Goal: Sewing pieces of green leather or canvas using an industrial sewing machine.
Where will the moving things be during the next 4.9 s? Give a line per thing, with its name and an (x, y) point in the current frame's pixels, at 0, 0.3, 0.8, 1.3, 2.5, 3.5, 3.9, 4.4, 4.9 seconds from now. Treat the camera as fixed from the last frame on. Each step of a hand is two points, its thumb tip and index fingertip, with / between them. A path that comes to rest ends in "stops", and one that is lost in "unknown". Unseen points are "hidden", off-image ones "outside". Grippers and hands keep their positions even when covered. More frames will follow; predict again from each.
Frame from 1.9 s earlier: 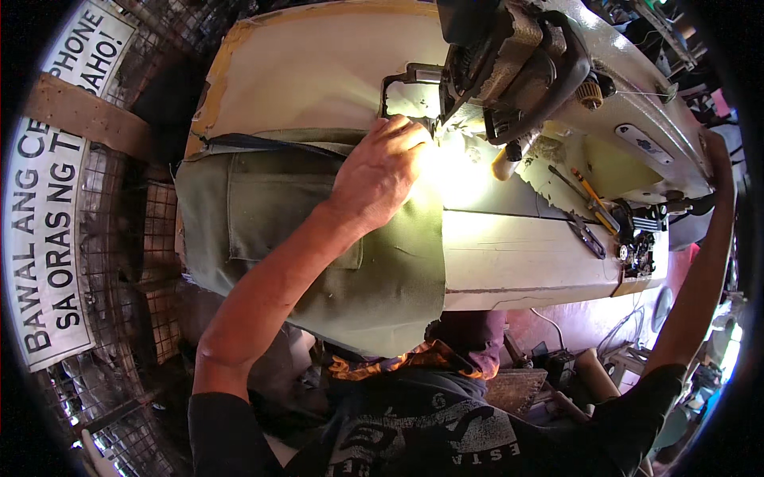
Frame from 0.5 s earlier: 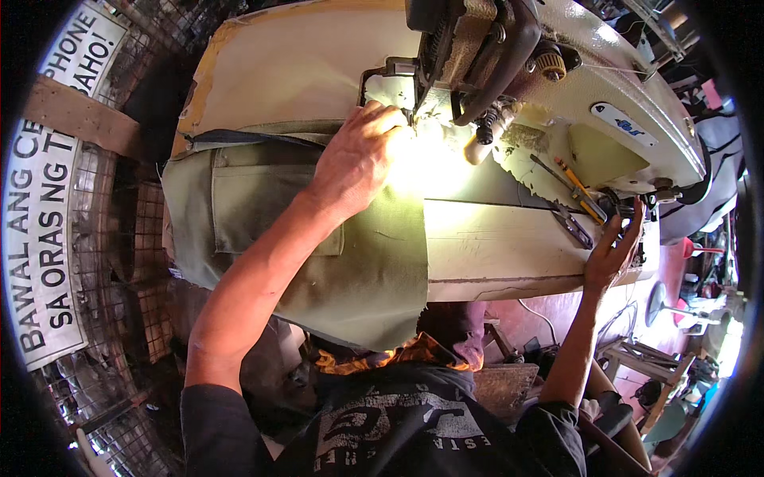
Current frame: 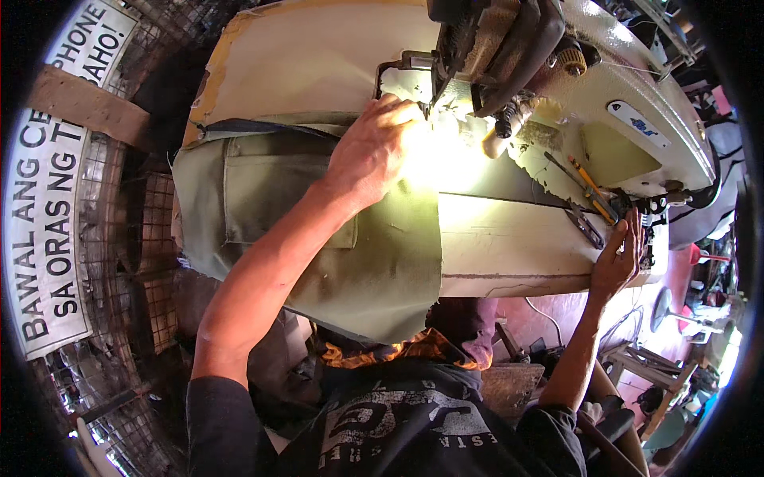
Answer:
left hand: (420, 149)/(426, 137) (421, 153)/(424, 144) (421, 158)/(425, 147) (418, 157)/(422, 148) (404, 173)/(412, 148) (407, 168)/(420, 139) (405, 175)/(423, 141) (394, 237)/(422, 234) (386, 241)/(410, 228)
right hand: (625, 223)/(631, 211) (625, 224)/(631, 211) (625, 226)/(630, 211) (624, 237)/(640, 222) (422, 295)/(403, 256) (433, 306)/(419, 254) (422, 312)/(416, 283) (421, 301)/(409, 262) (422, 298)/(415, 254)

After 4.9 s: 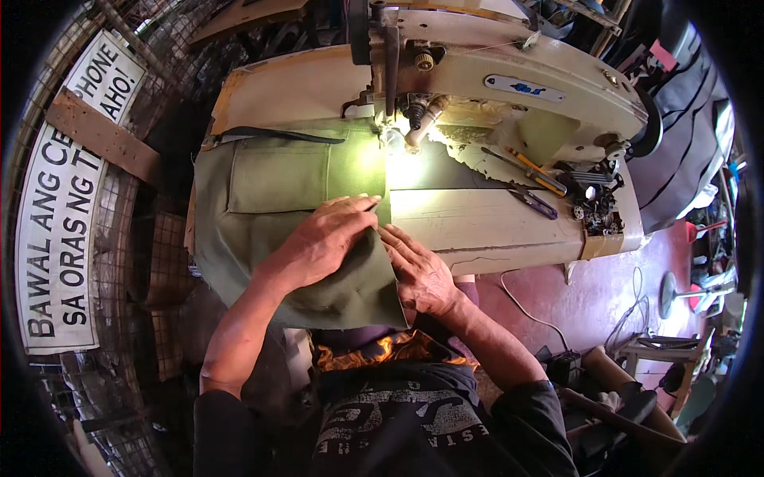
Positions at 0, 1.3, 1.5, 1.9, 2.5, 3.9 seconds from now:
green fabric panel with pocket: (296, 224) (299, 221) (299, 210) (301, 191) (300, 198) (294, 171)
left hand: (356, 232)/(373, 219) (374, 193)/(378, 166) (374, 181)/(381, 157) (373, 159)/(375, 139) (366, 218)/(376, 192) (374, 204)/(380, 166)
right hand: (396, 285)/(384, 246) (410, 280)/(407, 263) (407, 259)/(401, 237) (400, 225)/(396, 208) (393, 298)/(393, 282) (400, 273)/(393, 233)

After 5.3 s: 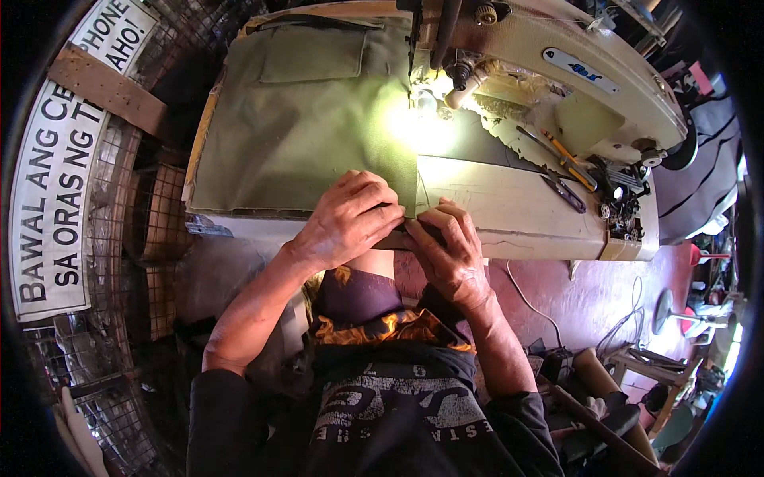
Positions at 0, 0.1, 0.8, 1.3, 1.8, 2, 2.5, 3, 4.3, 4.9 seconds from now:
green fabric panel with pocket: (310, 125) (310, 127) (312, 131) (306, 125) (308, 114) (309, 114) (312, 102) (321, 75) (322, 65) (323, 55)
left hand: (396, 223)/(400, 212) (395, 223)/(400, 213) (391, 228)/(401, 211) (384, 218)/(397, 200) (396, 176)/(408, 148) (398, 185)/(405, 144) (397, 174)/(404, 134) (405, 131)/(405, 100) (390, 140)/(403, 130) (392, 123)/(402, 117)
right hand: (416, 245)/(410, 223) (419, 246)/(412, 225) (436, 255)/(430, 234) (421, 234)/(416, 207) (425, 239)/(415, 205) (424, 239)/(414, 208) (429, 219)/(415, 186) (434, 171)/(417, 145) (441, 158)/(428, 143) (627, 171)/(629, 148)

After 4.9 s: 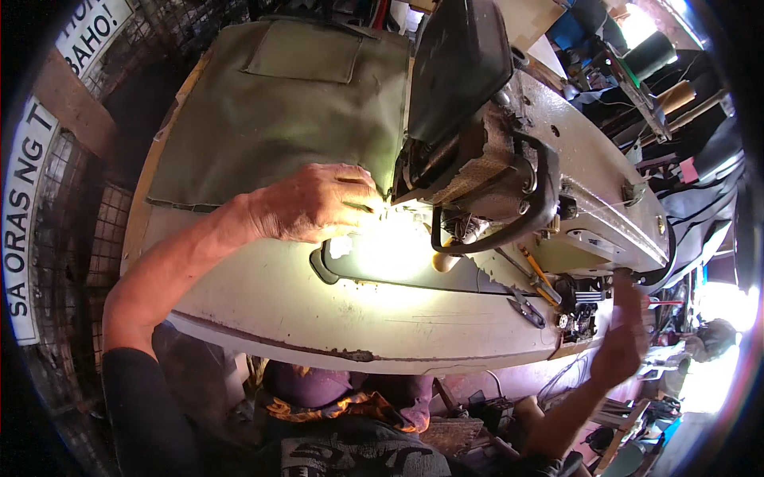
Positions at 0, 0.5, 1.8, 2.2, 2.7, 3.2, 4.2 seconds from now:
green fabric panel with pocket: (290, 125) (290, 115) (293, 116) (283, 125) (225, 188) (267, 313) (252, 310)
black sewing machine handwheel: (663, 268) (661, 257) (664, 265) (655, 244) (659, 268) stops
left hand: (359, 230)/(372, 224) (363, 222)/(375, 218) (365, 199)/(386, 182) (308, 113)/(321, 94) (234, 187)/(245, 150) (280, 312)/(272, 275) (253, 336)/(253, 341)
right hand: (598, 312)/(607, 287) (665, 197)/(665, 207) (665, 269)/(673, 258) (658, 257)/(675, 255) (387, 364)/(402, 350) (374, 365)/(372, 339) (352, 368)/(362, 350)

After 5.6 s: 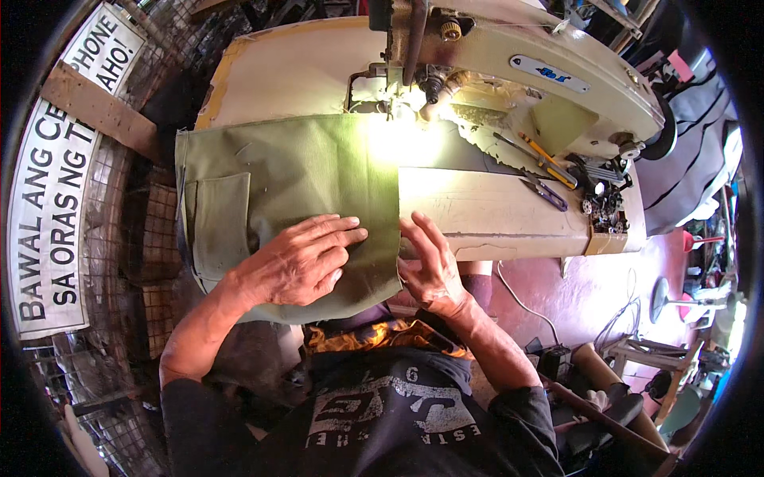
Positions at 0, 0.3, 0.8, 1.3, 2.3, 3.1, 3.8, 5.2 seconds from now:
green fabric panel with pocket: (292, 212) (293, 215) (291, 202) (294, 172) (274, 157) (293, 173) (299, 184) (292, 178)
left hand: (334, 268)/(349, 252) (379, 178)/(382, 149) (379, 171)/(386, 134) (378, 141)/(383, 117) (351, 267)/(365, 215) (351, 269)/(369, 246) (362, 282)/(378, 266) (340, 268)/(357, 245)
right hand: (403, 276)/(400, 252) (407, 278)/(403, 258) (408, 273)/(402, 256) (399, 216)/(398, 199) (393, 261)/(382, 238) (394, 283)/(386, 266) (388, 279)/(403, 264) (389, 290)/(381, 264)

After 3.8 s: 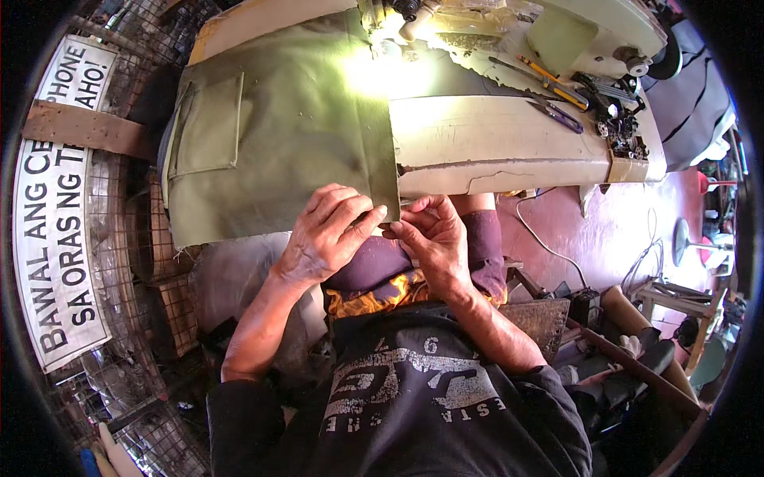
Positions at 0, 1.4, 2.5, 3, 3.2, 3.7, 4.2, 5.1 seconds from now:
green fabric panel with pocket: (286, 137) (277, 133) (274, 110) (271, 82) (267, 85) (253, 94) (267, 81) (274, 53)
left hand: (371, 232)/(384, 210) (343, 219)/(357, 190) (377, 149)/(379, 107) (371, 105)/(374, 68) (327, 112)/(320, 73) (147, 165)/(169, 158) (360, 143)/(367, 117) (355, 100)/(372, 80)
right hand: (398, 224)/(413, 207) (401, 236)/(387, 208) (412, 216)/(391, 189) (408, 159)/(388, 133) (409, 153)/(389, 127) (408, 141)/(392, 127) (407, 148)/(387, 129) (412, 111)/(380, 89)

